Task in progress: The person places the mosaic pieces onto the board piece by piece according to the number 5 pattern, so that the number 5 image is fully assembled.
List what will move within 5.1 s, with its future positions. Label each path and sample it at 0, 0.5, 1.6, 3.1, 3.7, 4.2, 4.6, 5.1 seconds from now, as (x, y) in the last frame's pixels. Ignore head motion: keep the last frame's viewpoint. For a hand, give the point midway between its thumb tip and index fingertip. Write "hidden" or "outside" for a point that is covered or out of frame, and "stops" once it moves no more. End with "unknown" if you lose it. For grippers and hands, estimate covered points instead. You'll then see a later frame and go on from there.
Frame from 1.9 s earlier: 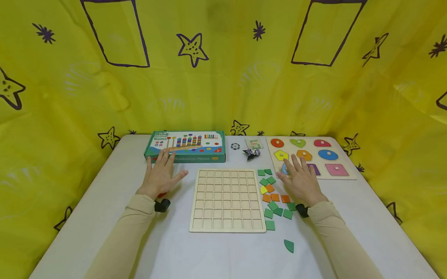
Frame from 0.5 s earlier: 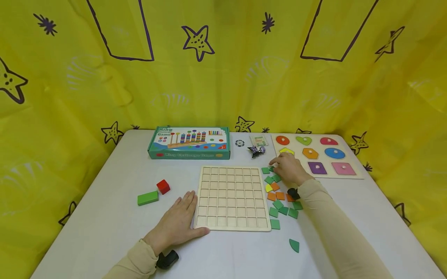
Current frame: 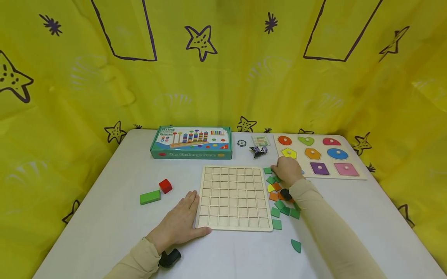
right hand: (279, 170) (277, 169) (276, 168) (227, 179) (231, 176) (272, 167) (270, 171) (268, 166)

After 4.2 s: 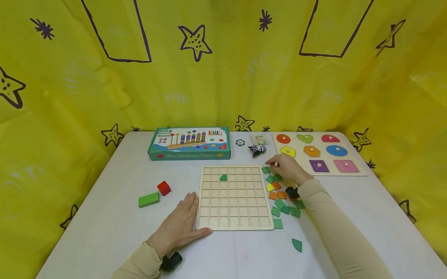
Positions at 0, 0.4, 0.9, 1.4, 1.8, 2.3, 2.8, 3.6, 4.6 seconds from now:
green square tile: (266, 170) (265, 169) (264, 163) (246, 169) (232, 176) stops
right hand: (271, 166) (268, 170) (267, 165) (249, 170) (236, 177) (234, 178) (234, 178) (265, 168) (271, 178)

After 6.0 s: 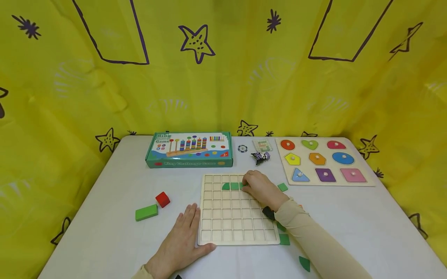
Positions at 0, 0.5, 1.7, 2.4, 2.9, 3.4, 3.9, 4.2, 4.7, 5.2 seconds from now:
green square tile: (282, 187) hidden (269, 179) (251, 186) stops
orange square tile: (281, 197) (281, 197) (281, 197) (281, 197) (281, 197) (281, 197) (280, 195) (279, 194) (260, 189) (229, 193)
right hand: (245, 188) (260, 185) (272, 181) (255, 187) (261, 188) (284, 196) (283, 197) (283, 196) (263, 190) (232, 195)

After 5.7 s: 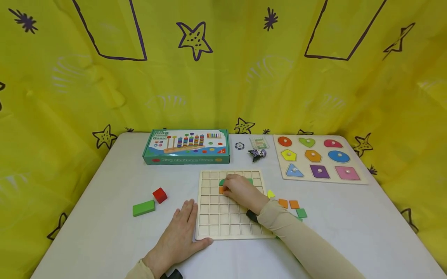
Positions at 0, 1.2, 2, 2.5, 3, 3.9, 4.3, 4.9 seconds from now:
orange square tile: hidden (274, 201) (237, 195) (224, 198) stops
right hand: (225, 193) (277, 203) (239, 197) (226, 199) (226, 201) (234, 199) (285, 199) (286, 201)

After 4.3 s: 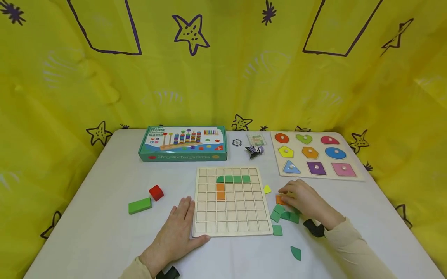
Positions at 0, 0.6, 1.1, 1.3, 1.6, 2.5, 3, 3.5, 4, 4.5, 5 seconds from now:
orange square tile: (280, 199) (278, 195) (249, 195) (238, 196) (230, 195) stops
orange square tile: (291, 201) (291, 201) (291, 201) (291, 201) (291, 201) (292, 199) (292, 198) (260, 189) (241, 195) stops
right hand: (282, 196) (283, 198) (253, 197) (241, 197) (233, 196) (279, 196) (292, 200) (261, 189) (242, 196) (252, 193) (273, 192)

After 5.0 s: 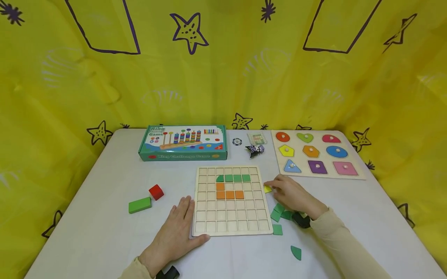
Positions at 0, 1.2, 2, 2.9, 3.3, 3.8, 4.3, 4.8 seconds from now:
yellow quarter-circle tile: (267, 189) (252, 191) (248, 195) stops
green square tile: hidden hidden hidden (298, 208) (279, 198) (250, 204) stops
right hand: (273, 191) (254, 193) (258, 193) (301, 211) (283, 200) (254, 208) (270, 204) (283, 209)

